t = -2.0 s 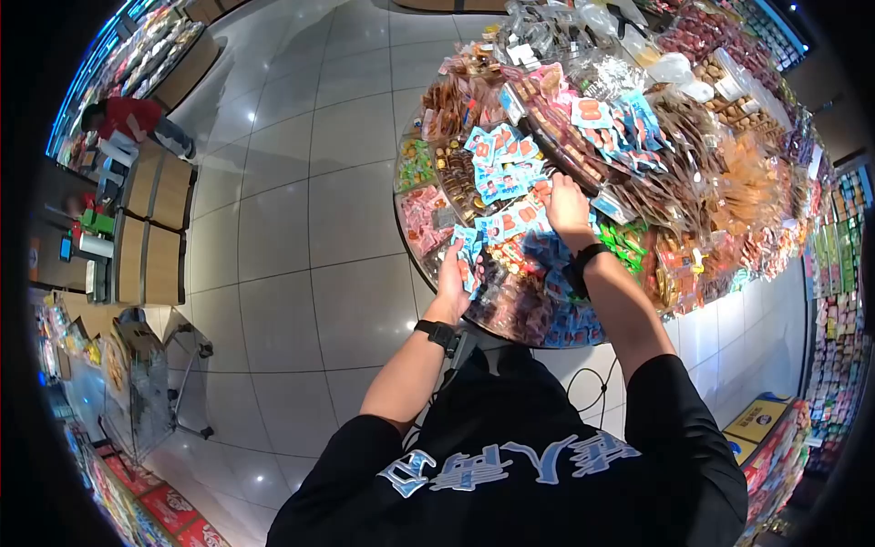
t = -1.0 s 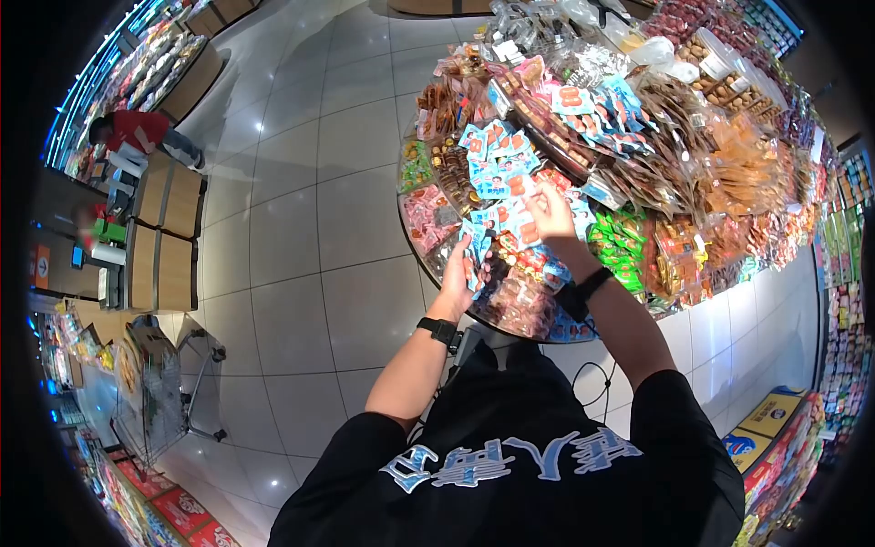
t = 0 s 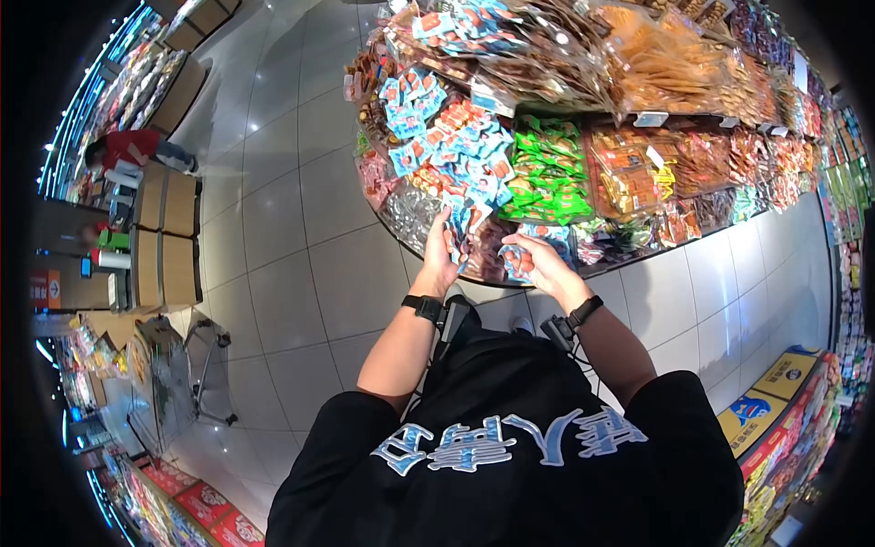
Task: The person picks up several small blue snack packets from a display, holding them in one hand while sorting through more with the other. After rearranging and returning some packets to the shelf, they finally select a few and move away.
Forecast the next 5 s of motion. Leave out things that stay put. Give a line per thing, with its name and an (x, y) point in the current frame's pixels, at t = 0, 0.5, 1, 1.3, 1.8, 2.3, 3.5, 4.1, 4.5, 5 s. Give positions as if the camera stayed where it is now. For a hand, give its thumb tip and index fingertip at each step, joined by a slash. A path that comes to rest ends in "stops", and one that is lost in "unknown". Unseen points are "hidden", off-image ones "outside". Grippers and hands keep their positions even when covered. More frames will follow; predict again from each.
bunch of blue snack packets: (462, 230) (508, 304) (479, 343) (476, 343) (477, 339) (481, 339) (518, 305) (519, 296) (521, 298) (526, 303)
blue snack packet: (515, 260) (570, 299) (543, 235) (541, 235) (542, 235) (548, 234) hidden hidden hidden hidden
blue snack packet: hidden hidden hidden hidden hidden hidden hidden (531, 280) (563, 259) (563, 258)
left hand: (446, 207)/(468, 211) (493, 290)/(513, 294) (465, 337)/(480, 341) (462, 338)/(478, 343) (465, 334)/(480, 339) (468, 333)/(485, 334) (515, 292)/(520, 297) (518, 279)/(522, 285) (519, 283)/(523, 288) (527, 284)/(532, 287)
right hand: (517, 236)/(505, 242) (570, 290)/(568, 285) (549, 226)/(541, 223) (546, 237)/(541, 225) (542, 225)/(540, 224) (560, 219)/(562, 215) (532, 253)/(533, 257) (533, 286)/(531, 285) (562, 263)/(565, 252) (539, 289)/(541, 292)

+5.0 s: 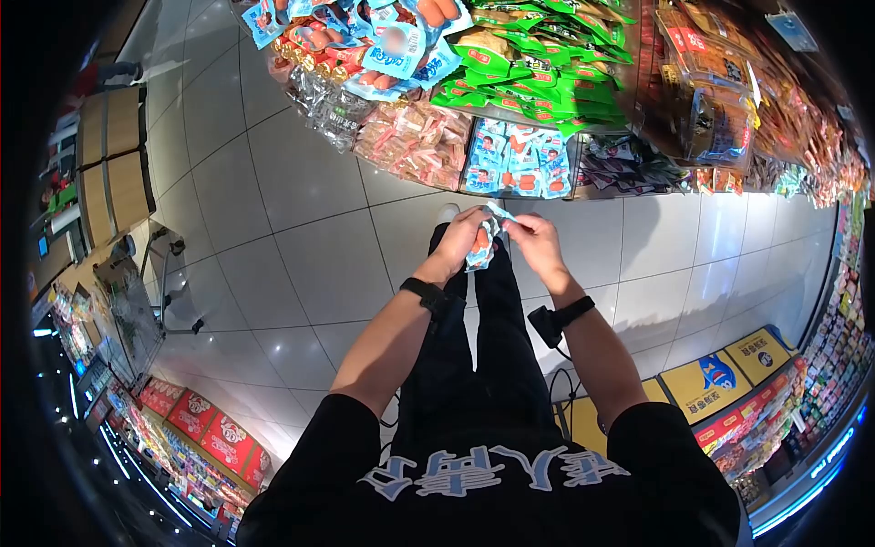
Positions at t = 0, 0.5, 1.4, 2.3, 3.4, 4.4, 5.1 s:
bunch of blue snack packets: (481, 245) (471, 251) (450, 235) (448, 227) (445, 234) (470, 176) hidden
blue snack packet: (499, 213) (550, 176) (550, 178) (550, 178) hidden hidden hidden
blue snack packet: hidden hidden (494, 221) (515, 182) hidden hidden hidden
blue snack packet: hidden hidden hidden (464, 231) (497, 141) hidden hidden
left hand: (487, 214)/(496, 217) (475, 219)/(486, 222) (429, 207)/(448, 226) (437, 209)/(452, 219) (436, 225)/(446, 226) (477, 190)/(479, 182) unknown
right hand: (507, 223)/(510, 225) (565, 161)/(559, 159) (499, 212)/(500, 205) (455, 238)/(456, 233) (498, 169)/(486, 145) (540, 129)/(539, 121) (588, 252)/(590, 229)

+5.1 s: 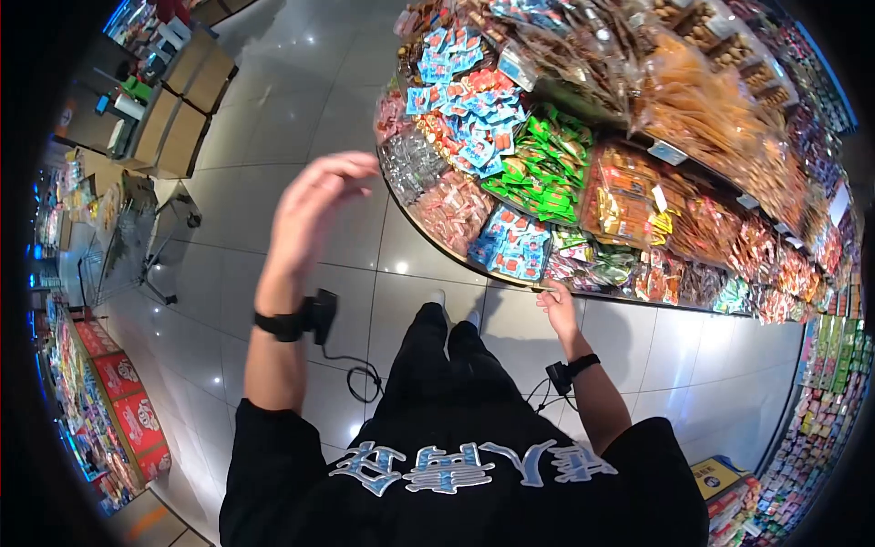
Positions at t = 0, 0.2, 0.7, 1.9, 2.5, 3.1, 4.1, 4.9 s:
bunch of blue snack packets: hidden hidden hidden (475, 108) (480, 123) (475, 112) (428, 113) (410, 106)
right hand: (543, 293)/(547, 282) (552, 294)/(553, 282) (542, 221)/(550, 205) (487, 115)/(492, 85) (492, 124)/(481, 99) (476, 110)/(489, 94) (428, 109)/(452, 80) (515, 123)/(526, 122)

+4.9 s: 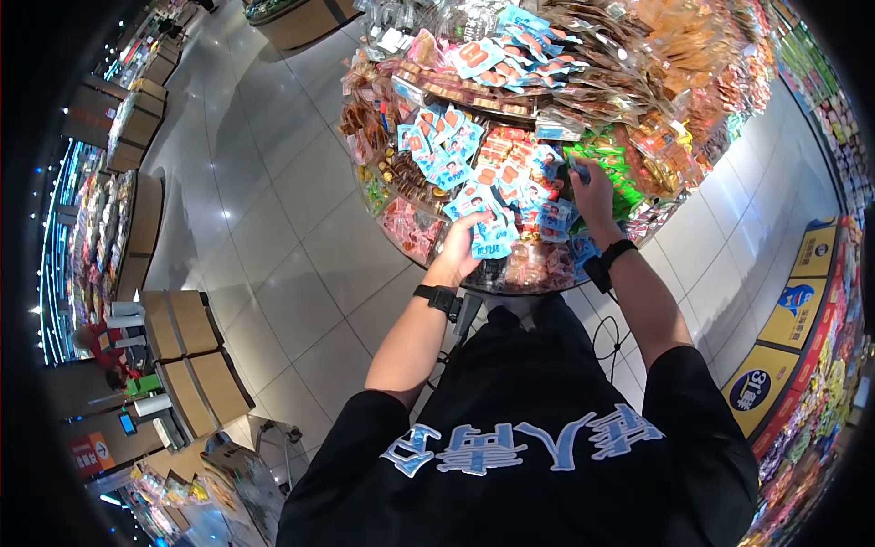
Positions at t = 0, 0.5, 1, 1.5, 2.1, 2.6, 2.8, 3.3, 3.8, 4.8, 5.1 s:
bunch of blue snack packets: (492, 234) (486, 237) (519, 227) (503, 244) (489, 258) (512, 261) (540, 262) (652, 290) (664, 321) (605, 350) (605, 349)
blue snack packet: hidden hidden hidden (553, 215) (555, 220) (578, 211) (584, 220) (681, 277) (691, 293) (607, 233) (614, 241)
left hand: (489, 213)/(499, 206) (481, 218)/(490, 211) (515, 202)/(524, 196) (506, 223)/(510, 213) (486, 240)/(493, 236) (513, 247)/(514, 239) (543, 245)/(543, 237) (656, 269)/(658, 265) (666, 313)/(664, 302) (604, 344)/(600, 338) (604, 344)/(600, 336)
right hand: (573, 172)/(577, 163) (537, 160)/(543, 155) (537, 203)/(536, 196) (550, 215)/(550, 199) (557, 237)/(551, 217) (580, 212)/(582, 204) (590, 228)/(585, 215) (672, 283)/(670, 268) (692, 293)/(685, 286) (602, 217)/(600, 223) (613, 229)/(612, 232)

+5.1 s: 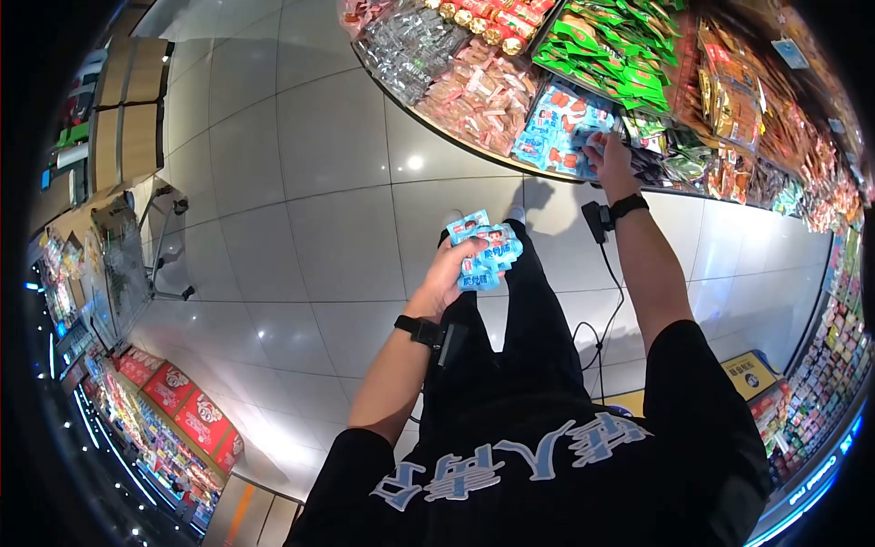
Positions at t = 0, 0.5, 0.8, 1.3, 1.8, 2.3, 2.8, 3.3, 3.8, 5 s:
bunch of blue snack packets: (484, 252) (469, 253) (485, 226) (540, 179) (526, 172) (541, 184) (552, 194) (545, 189) (556, 191) (546, 193)
blue snack packet: (595, 145) (585, 117) (587, 114) (602, 120) (602, 120) hidden hidden hidden hidden hidden
blue snack packet: hidden hidden hidden (556, 178) (551, 123) (544, 116) stops
blue snack packet: hidden hidden hidden hidden hidden (556, 159) (607, 144) (605, 141) (605, 141) hidden
left hand: (485, 243)/(490, 230) (469, 243)/(476, 232) (484, 216)/(491, 208) (551, 160)/(551, 159) (534, 159)/(534, 154) (557, 179)/(559, 169) (565, 190)/(566, 176) (557, 178)/(555, 170) (563, 169)/(561, 173) (555, 174)/(554, 173)
right hand: (603, 132)/(598, 135) (588, 109)/(588, 92) (600, 98)/(597, 96) (559, 185)/(561, 166) (561, 121)/(559, 123) (545, 165)/(546, 159) (604, 146)/(598, 148) (605, 151)/(606, 147) (562, 200)/(571, 178) (606, 173)/(604, 175)

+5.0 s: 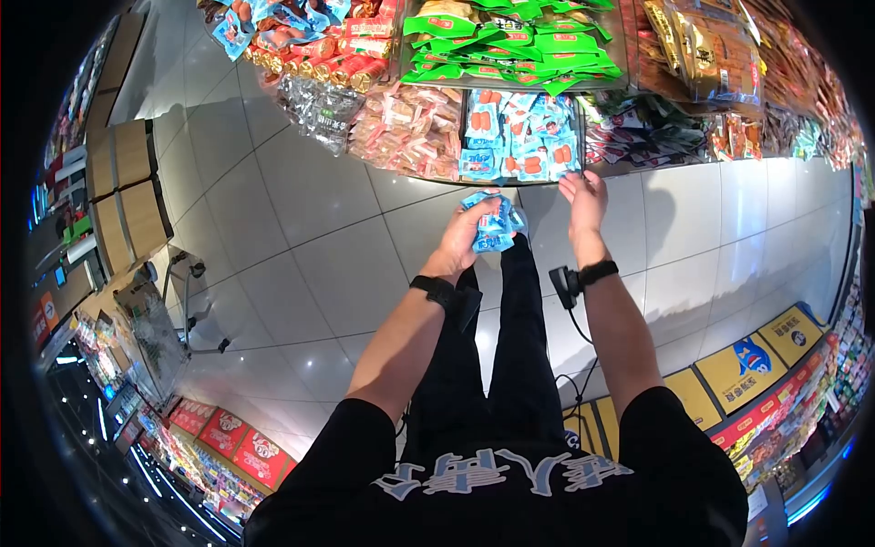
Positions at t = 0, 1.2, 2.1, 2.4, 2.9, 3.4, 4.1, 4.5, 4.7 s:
bunch of blue snack packets: (494, 223) (483, 236) (465, 218) (452, 224) (464, 220) (468, 223) (481, 213) (489, 200) (487, 199)
blue snack packet: hidden hidden hidden hidden (493, 195) (545, 111) (549, 124) stops
blue snack packet: hidden hidden hidden hidden hidden hidden (513, 197) (531, 164) (521, 163)
left hand: (498, 199)/(501, 195) (480, 203)/(489, 209) (464, 199)/(467, 181) (454, 214)/(452, 190) (473, 200)/(473, 183) (470, 194)/(478, 189) (468, 194)/(482, 198) (481, 182)/(488, 180) (485, 189)/(489, 182)
right hand: (576, 171)/(576, 172) (525, 133)/(531, 140) (510, 146)/(507, 154) (491, 103)/(495, 104) (481, 199)/(486, 195) (526, 105)/(532, 88) (511, 209)/(513, 200) (533, 165)/(535, 171) (533, 161)/(532, 164)

